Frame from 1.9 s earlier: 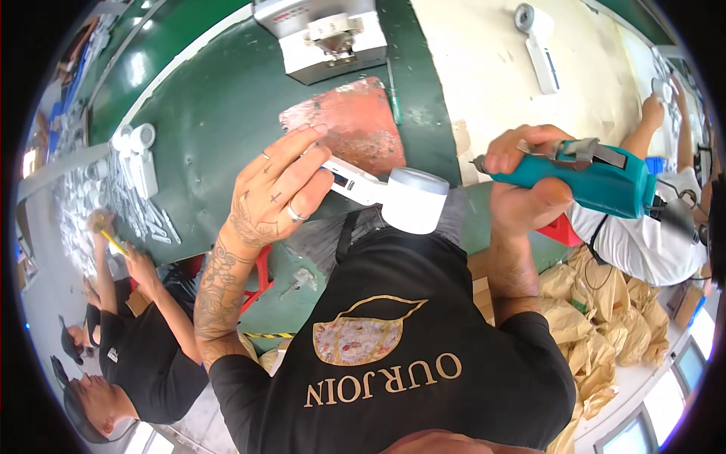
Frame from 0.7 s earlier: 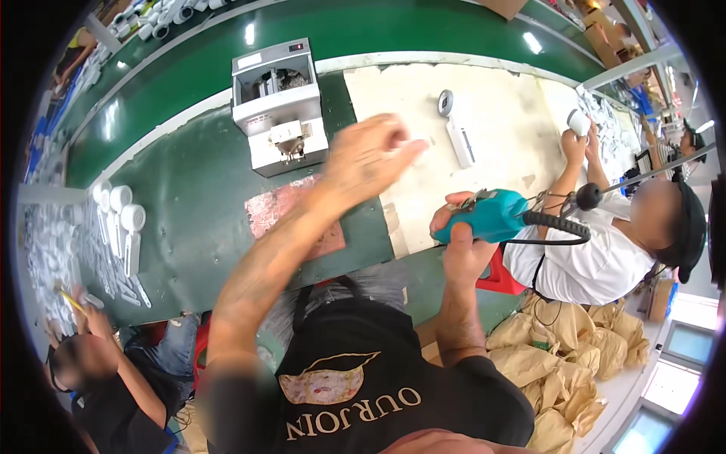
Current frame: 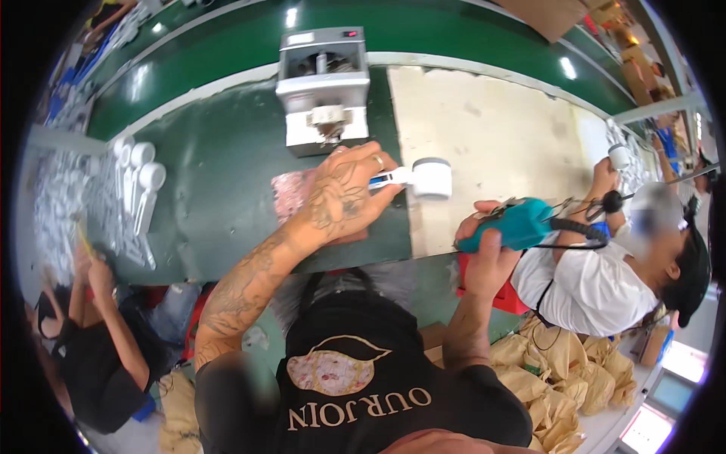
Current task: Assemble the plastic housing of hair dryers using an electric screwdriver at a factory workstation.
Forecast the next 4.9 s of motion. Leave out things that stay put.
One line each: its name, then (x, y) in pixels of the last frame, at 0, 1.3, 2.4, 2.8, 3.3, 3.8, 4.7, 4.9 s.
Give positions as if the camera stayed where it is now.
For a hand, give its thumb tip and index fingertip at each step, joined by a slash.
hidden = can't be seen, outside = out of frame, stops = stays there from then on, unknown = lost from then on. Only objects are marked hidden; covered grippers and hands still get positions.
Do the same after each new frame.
teal electric screwdriver: (508, 226) (383, 130) (382, 116) (346, 87) (395, 154) (396, 165) (482, 270) (486, 270)
white hair dryer housing: (411, 178) (351, 195) (357, 193) (353, 193) (351, 193) (351, 193) (168, 178) (144, 180)
left hand: (394, 187)/(388, 172) (347, 209)/(341, 179) (347, 207)/(337, 182) (341, 204)/(340, 182) (336, 201)/(339, 181) (336, 202)/(338, 184) (170, 198)/(158, 188) (254, 166)/(240, 159)
right hand: (489, 226)/(483, 204) (352, 135)/(347, 128) (358, 114)/(352, 120) (311, 93)/(316, 94) (364, 160)/(357, 144) (362, 178)/(361, 168) (474, 302)/(437, 246) (470, 296)/(440, 246)

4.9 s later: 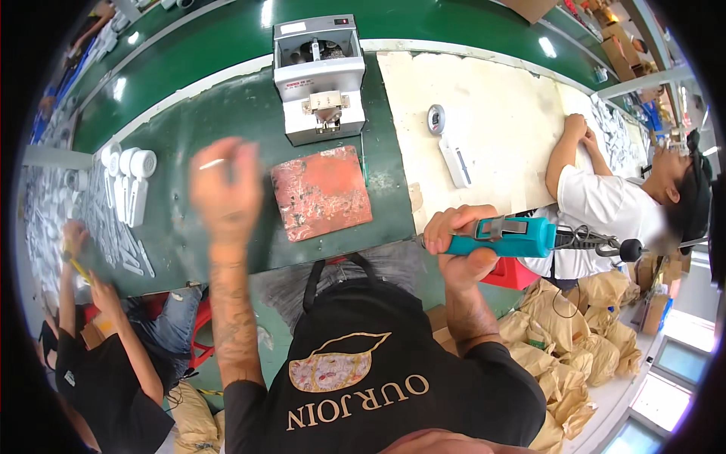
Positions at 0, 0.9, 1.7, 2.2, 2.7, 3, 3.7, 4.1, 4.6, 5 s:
teal electric screwdriver: (503, 237) (496, 201) (349, 63) (398, 118) (393, 119) (388, 101) (399, 99) (410, 147) (406, 147) (481, 148)
white hair dryer housing: (448, 144) (372, 182) (338, 185) (340, 184) (340, 183) (345, 182) (348, 182) (344, 185) (345, 183) (367, 200)
left hand: (255, 154)/(241, 148) (362, 184)/(357, 171) (351, 195)/(345, 168) (353, 195)/(346, 169) (352, 193)/(343, 166) (354, 195)/(342, 168) (347, 192)/(343, 169) (346, 193)/(346, 166) (347, 192)/(345, 167) (352, 212)/(350, 189)
right hand: (491, 263)/(454, 218) (489, 221)/(446, 180) (321, 72)/(322, 77) (366, 130)/(357, 115) (360, 130)/(360, 130) (358, 105)/(351, 102) (365, 107)/(354, 97) (384, 159)/(371, 142) (370, 165)/(368, 156) (485, 156)/(432, 118)

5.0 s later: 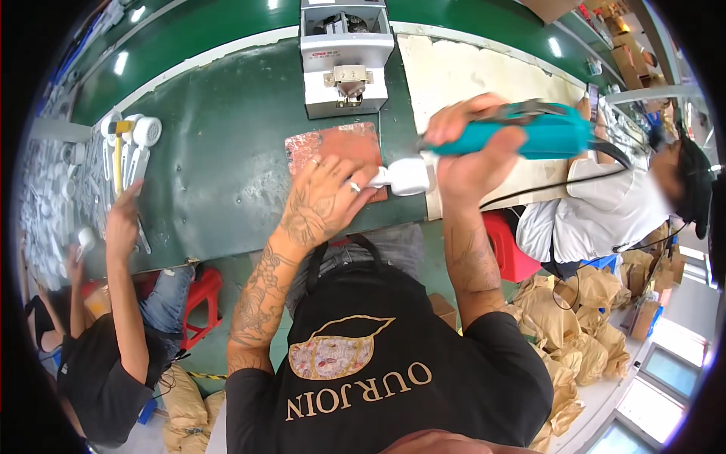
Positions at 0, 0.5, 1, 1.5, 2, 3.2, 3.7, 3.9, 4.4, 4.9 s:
teal electric screwdriver: (513, 133) (478, 64) (456, 61) (442, 68) (411, 98) (409, 84) stops
white hair dryer housing: (388, 177) (201, 152) (138, 183) stops
left hand: (368, 189)/(369, 165) (203, 172)/(189, 164) (209, 106)/(199, 94) (241, 82)/(240, 86) (244, 83)/(243, 84) (248, 81)/(243, 97) (250, 83)/(244, 98) (251, 86)/(245, 100) (250, 79)/(244, 88) (280, 72)/(273, 79)
right hand: (518, 140)/(464, 101) (461, 56)/(457, 53) (434, 65)/(436, 59) (424, 74)/(434, 59) (473, 116)/(440, 75) (420, 60)/(421, 82) (416, 60)/(415, 76) (414, 65)/(415, 82) (405, 67)/(406, 58) (436, 45)/(436, 39)

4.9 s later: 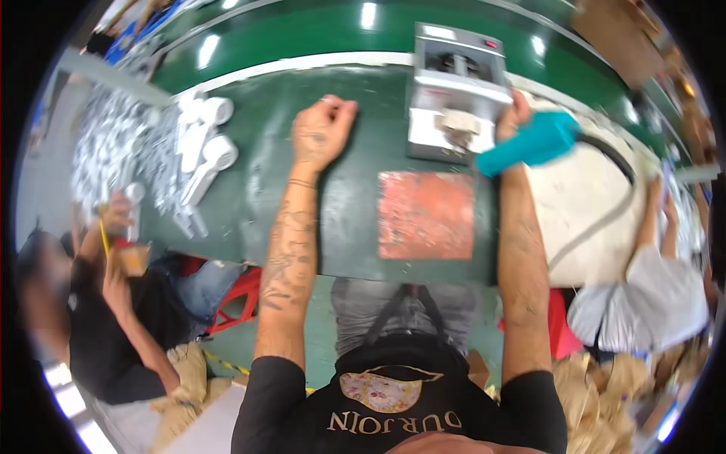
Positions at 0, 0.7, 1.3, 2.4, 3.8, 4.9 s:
left hand: (375, 98)/(366, 104) (352, 111)/(344, 119) (348, 115)/(340, 121) (354, 112)/(346, 121) (353, 115)/(348, 119) (362, 127)/(361, 138)
right hand: (531, 99)/(530, 92) (496, 106)/(490, 90) (489, 101)/(486, 92) (495, 106)/(490, 89) (484, 101)/(478, 96) (492, 100)/(488, 93)

